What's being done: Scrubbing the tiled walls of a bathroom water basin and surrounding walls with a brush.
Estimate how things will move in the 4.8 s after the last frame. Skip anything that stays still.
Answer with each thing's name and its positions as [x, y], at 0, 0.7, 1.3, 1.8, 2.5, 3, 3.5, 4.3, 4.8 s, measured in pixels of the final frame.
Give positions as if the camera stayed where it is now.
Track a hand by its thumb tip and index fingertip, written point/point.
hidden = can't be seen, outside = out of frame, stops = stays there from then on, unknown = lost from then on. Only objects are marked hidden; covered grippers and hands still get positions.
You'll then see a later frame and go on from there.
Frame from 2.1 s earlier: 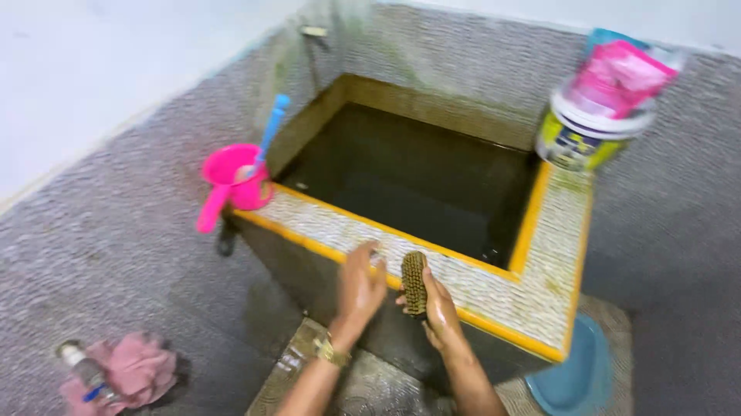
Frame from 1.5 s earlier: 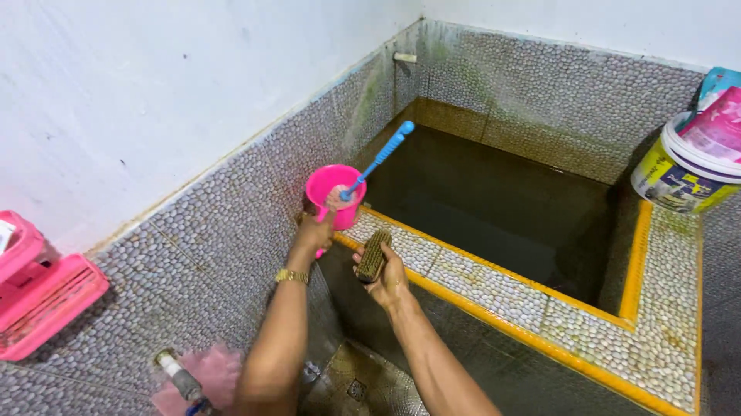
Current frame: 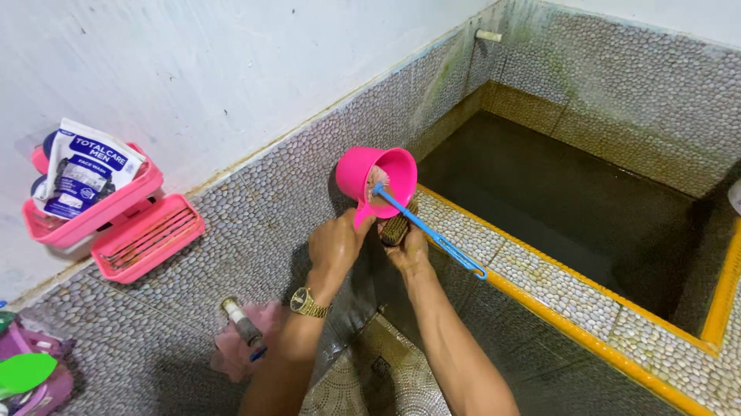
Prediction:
brown hand scrub brush: [396, 229] [396, 227] [408, 226] [435, 210] [407, 184] [449, 205] [499, 230] [460, 199] [571, 264]
pink water dipper with blue-handled brush: [377, 181] [374, 178] [384, 177] [392, 162] [406, 122] [407, 119] [408, 156] [395, 162] [406, 158]
left hand: [372, 217]/[354, 223] [367, 217]/[349, 223] [372, 199]/[369, 216] [386, 167]/[390, 189] [397, 132]/[400, 151] [393, 127]/[397, 153] [400, 164]/[405, 182] [390, 180]/[390, 198] [470, 209]/[468, 191]
right hand: [410, 209]/[395, 205] [408, 208]/[394, 206] [418, 211]/[400, 211] [427, 218]/[435, 197] [396, 194]/[402, 184] [397, 181]/[403, 173] [486, 247]/[505, 212] [457, 206]/[458, 187] [565, 273]/[582, 247]

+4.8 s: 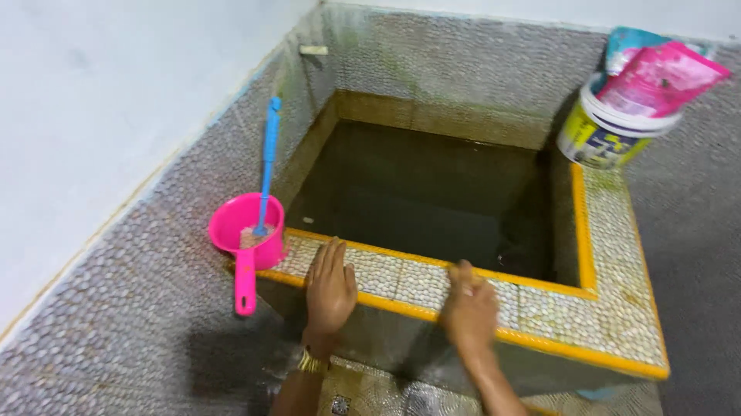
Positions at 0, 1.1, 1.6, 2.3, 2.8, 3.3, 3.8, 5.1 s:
brown hand scrub brush: [460, 283] [619, 294] [629, 278] [620, 275] [648, 274] [665, 281] [656, 258] [608, 331]
left hand: [346, 267]/[337, 246] [499, 302]/[498, 275] [564, 312]/[550, 281] [592, 311]/[569, 282] [596, 309]/[575, 279] [656, 322]/[646, 287] [660, 327]/[650, 293] [600, 353]/[597, 348]
right hand: [458, 295]/[463, 262] [610, 303]/[630, 284] [626, 283]/[629, 256] [622, 274]/[604, 272] [657, 288]/[647, 261] [666, 286]/[667, 262] [661, 270]/[663, 245] [597, 334]/[621, 327]

